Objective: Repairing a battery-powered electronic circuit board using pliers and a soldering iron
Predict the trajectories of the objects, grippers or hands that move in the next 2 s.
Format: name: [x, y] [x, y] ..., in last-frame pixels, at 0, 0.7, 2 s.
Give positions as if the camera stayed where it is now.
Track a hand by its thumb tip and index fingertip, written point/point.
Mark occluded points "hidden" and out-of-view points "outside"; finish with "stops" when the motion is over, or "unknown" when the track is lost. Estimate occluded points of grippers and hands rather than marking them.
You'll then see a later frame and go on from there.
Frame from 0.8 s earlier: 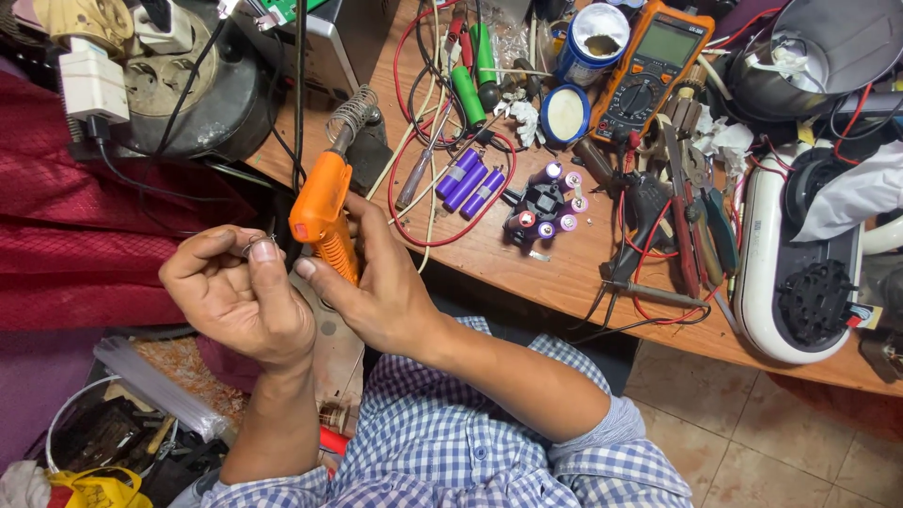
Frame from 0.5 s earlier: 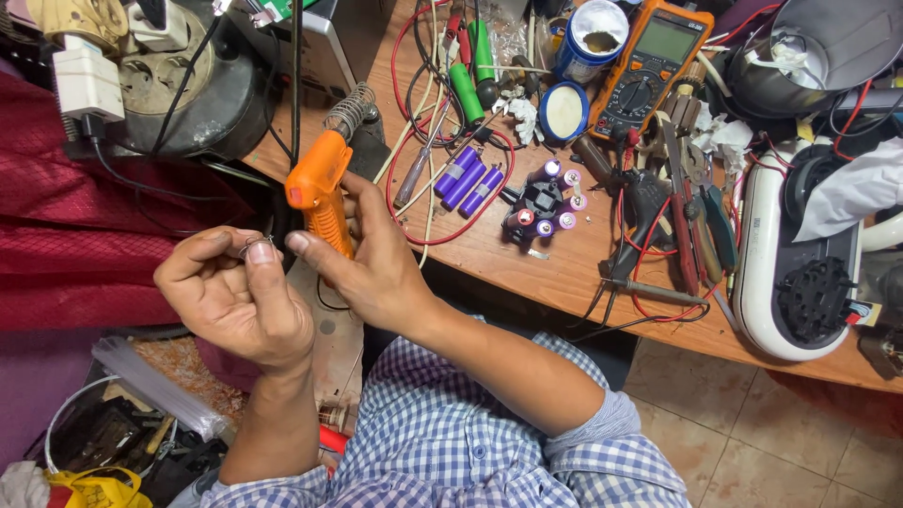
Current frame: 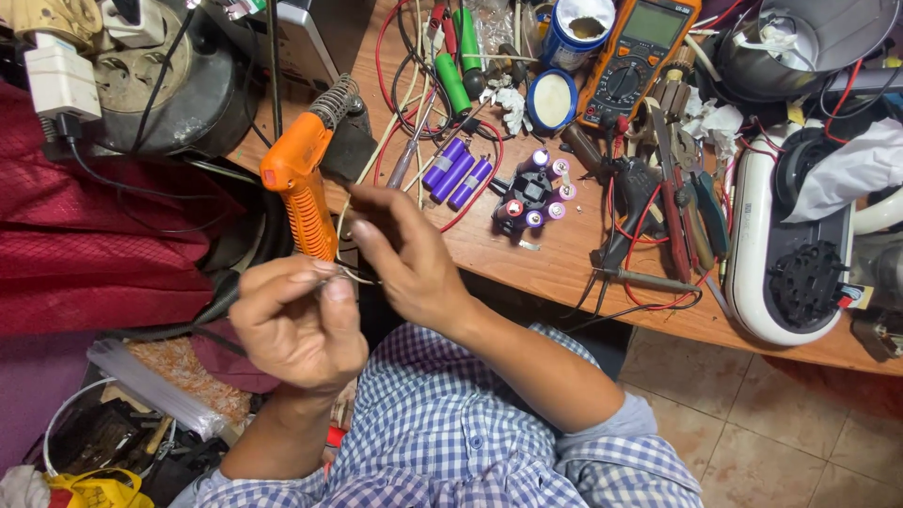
small metal strip: [529, 246] [529, 246] [603, 186]
left hand: [343, 276]/[309, 276] [506, 242]/[511, 240] [519, 235]/[503, 203]
right hand: [350, 231]/[346, 188] [528, 279]/[538, 257] [608, 194]/[598, 196]

